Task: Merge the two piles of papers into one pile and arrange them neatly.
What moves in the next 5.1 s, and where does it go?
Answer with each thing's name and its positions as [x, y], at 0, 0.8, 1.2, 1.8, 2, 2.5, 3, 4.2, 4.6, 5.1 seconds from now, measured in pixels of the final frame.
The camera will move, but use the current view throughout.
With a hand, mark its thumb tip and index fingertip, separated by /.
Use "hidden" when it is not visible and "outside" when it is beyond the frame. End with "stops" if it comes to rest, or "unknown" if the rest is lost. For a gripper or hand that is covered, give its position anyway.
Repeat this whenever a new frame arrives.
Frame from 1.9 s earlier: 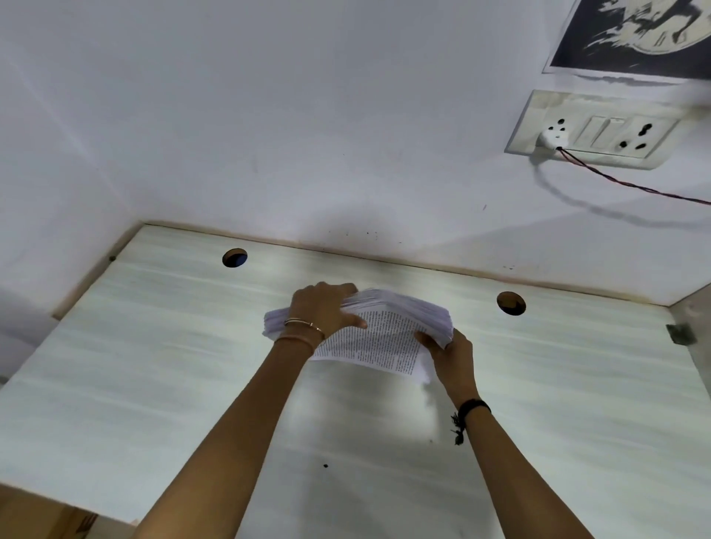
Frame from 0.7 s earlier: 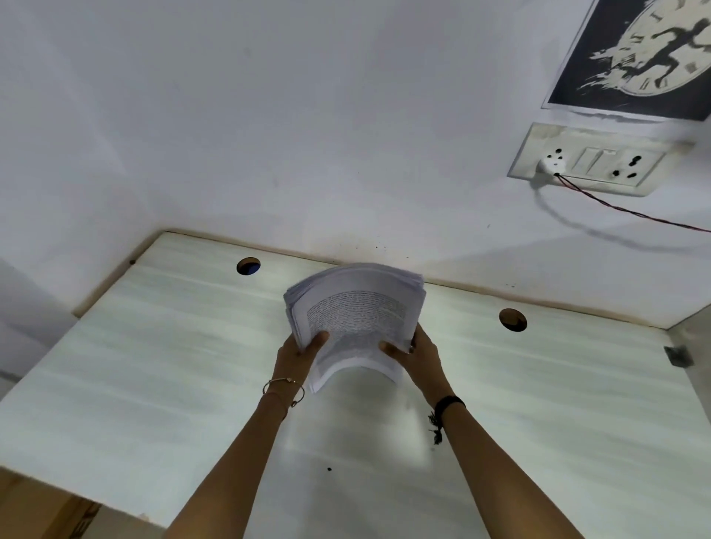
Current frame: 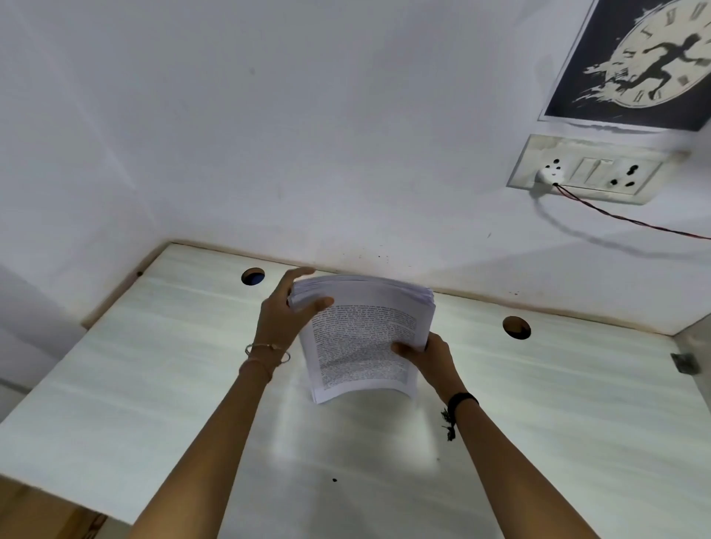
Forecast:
stack of printed white papers: [361, 338] [372, 330] [377, 303] [357, 337] [361, 351] [350, 343] [362, 310] [351, 339] [344, 370] [342, 370]
left hand: [336, 300]/[316, 273] [353, 283]/[333, 295] [323, 289]/[321, 305] [311, 342]/[306, 343] [307, 354]/[302, 350] [353, 337]/[346, 306] [333, 294]/[327, 297] [334, 333]/[315, 351] [302, 355]/[301, 348] [300, 359]/[294, 345]
right hand: [392, 344]/[401, 340] [445, 346]/[462, 337] [425, 323]/[423, 326] [406, 350]/[410, 349] [408, 359]/[416, 352] [401, 334]/[405, 340] [394, 315]/[391, 298] [374, 349]/[387, 354] [381, 355]/[376, 369] [388, 357]/[388, 354]

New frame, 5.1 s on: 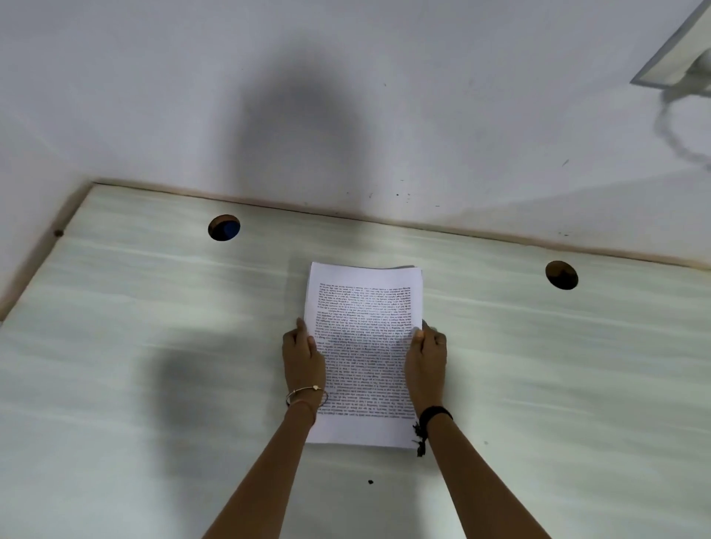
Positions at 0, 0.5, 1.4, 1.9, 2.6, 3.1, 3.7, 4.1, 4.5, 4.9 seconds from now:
left hand: [307, 339]/[296, 320] [316, 341]/[301, 309] [340, 340]/[322, 310] [337, 339]/[321, 312] [327, 274]/[319, 250] [325, 347]/[314, 317] [324, 348]/[313, 317] [367, 376]/[354, 344] [339, 368]/[313, 336] [307, 354]/[287, 332]
right hand: [421, 331]/[416, 322] [415, 339]/[422, 319] [393, 295]/[398, 267] [387, 318]/[405, 290] [388, 313]/[404, 286] [387, 318]/[403, 295] [399, 374]/[407, 340] stops

